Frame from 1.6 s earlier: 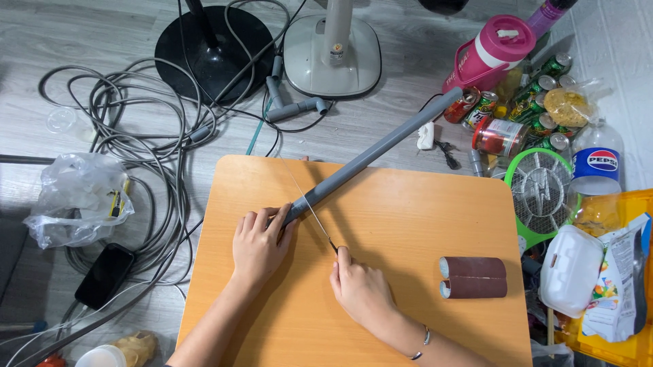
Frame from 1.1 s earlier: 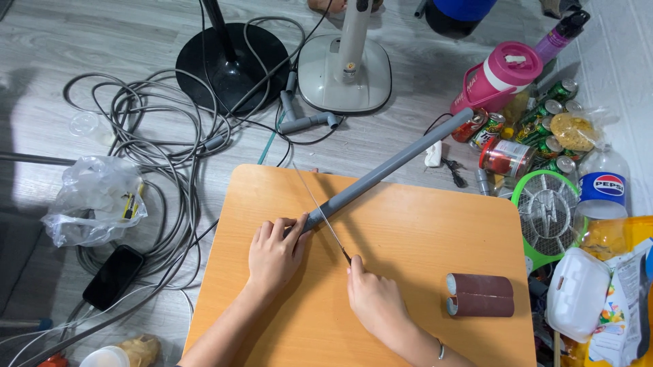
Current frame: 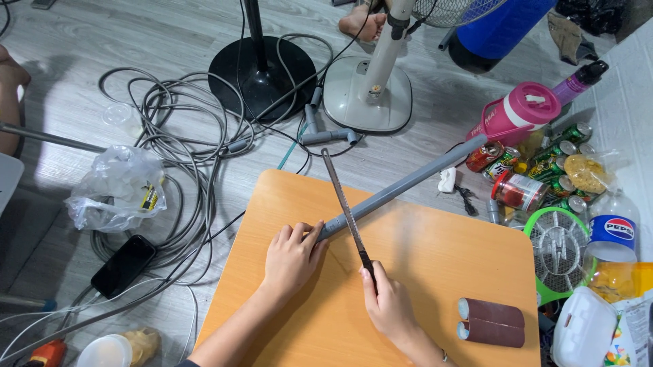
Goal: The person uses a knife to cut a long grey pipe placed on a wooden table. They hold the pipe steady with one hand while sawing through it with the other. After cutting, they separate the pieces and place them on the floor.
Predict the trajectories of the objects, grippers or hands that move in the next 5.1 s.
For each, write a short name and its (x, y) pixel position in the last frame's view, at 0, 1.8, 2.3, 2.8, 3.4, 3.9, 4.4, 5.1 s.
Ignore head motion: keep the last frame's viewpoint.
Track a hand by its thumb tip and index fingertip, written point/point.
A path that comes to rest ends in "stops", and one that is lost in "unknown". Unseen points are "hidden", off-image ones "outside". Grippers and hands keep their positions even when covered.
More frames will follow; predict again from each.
long grey pipe: (398, 188) (399, 190) (396, 189) (393, 191) (390, 188) (393, 185) (396, 183) (336, 196)
black-handled knife: (353, 228) hidden (350, 254) stops
black fan power cord with plug: (416, 24) (416, 24) (416, 24) (416, 24) (433, 23) (420, 22) outside (187, 39)
left hand: (325, 239)/(321, 222) (317, 237)/(311, 224) (320, 237)/(314, 225) (316, 233)/(317, 217) (329, 213)/(328, 208) unknown

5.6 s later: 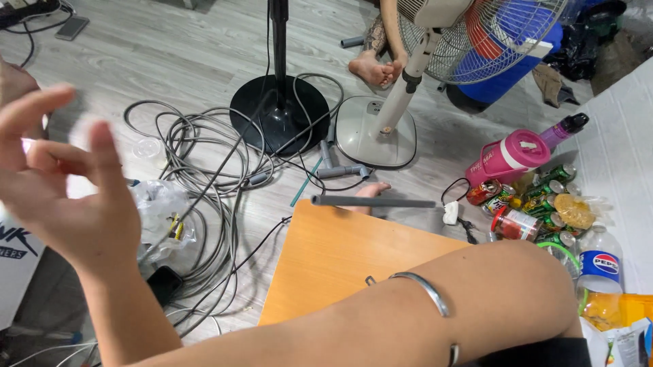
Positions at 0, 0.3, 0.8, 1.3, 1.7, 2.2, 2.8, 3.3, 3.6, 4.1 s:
long grey pipe: (373, 202) (373, 202) (373, 202) (373, 202) (373, 202) (373, 202) (373, 202) (366, 158) (363, 165) (423, 170)
black fan power cord with plug: (248, 113) (180, 71) (431, 81) (337, 291) (306, 205) (172, 73) stops
left hand: (98, 116)/(66, 108) (179, 237)/(158, 184) (149, 168)/(108, 98) (342, 325)/(348, 330) (278, 189)/(286, 206) (106, 112)/(104, 123) (360, 254)/(358, 228) (360, 245)/(364, 233) stops
right hand: (345, 155)/(280, 126) (413, 131)/(381, 80) (434, 96)/(428, 23) (383, 271)/(355, 290) (439, 226)/(419, 219) (442, 257)/(428, 258) (379, 184)/(372, 181) (354, 218)/(350, 208) (368, 225)/(366, 214) (433, 182)/(435, 169)

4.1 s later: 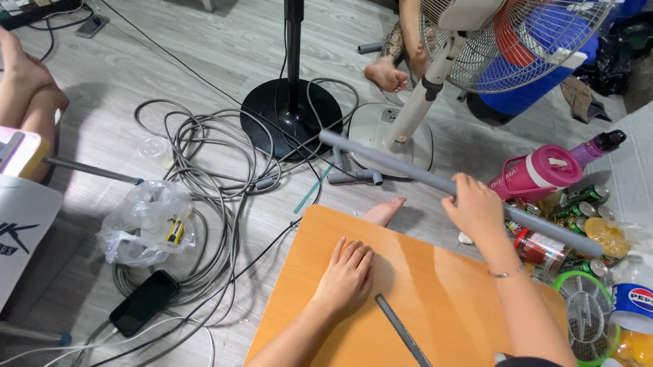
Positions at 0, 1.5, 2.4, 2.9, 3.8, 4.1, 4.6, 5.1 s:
long grey pipe: (457, 191) (549, 336) (514, 299) (512, 302) (440, 147) (448, 151) (499, 153) (500, 148)
left hand: (369, 268)/(371, 253) (410, 359)/(412, 324) (410, 354)/(411, 321) (410, 353)/(411, 320) (414, 291)/(414, 276) (412, 285)/(414, 267) (384, 254)/(384, 242) (393, 255)/(393, 246)
right hand: (453, 198)/(457, 184) (475, 327)/(466, 304) (460, 329)/(451, 305) (458, 328)/(448, 304) (454, 168)/(465, 168) (437, 178)/(455, 171) (464, 174)/(457, 160) (454, 169)/(451, 149)

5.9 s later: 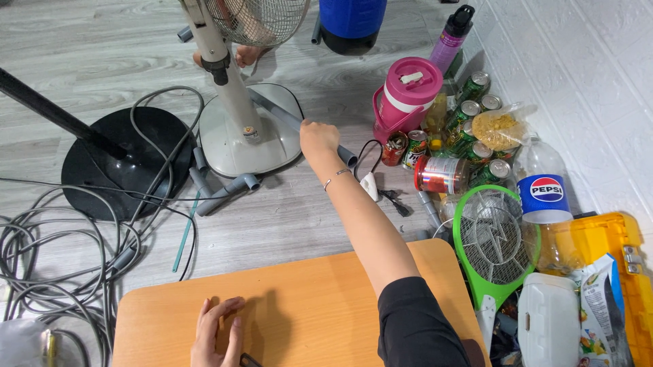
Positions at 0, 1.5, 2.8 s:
long grey pipe: (299, 125) (277, 110) (285, 319)
left hand: (237, 318)/(238, 303) (239, 320)/(240, 302) outside
right hand: (318, 139)/(309, 125) (289, 124)/(280, 119) outside

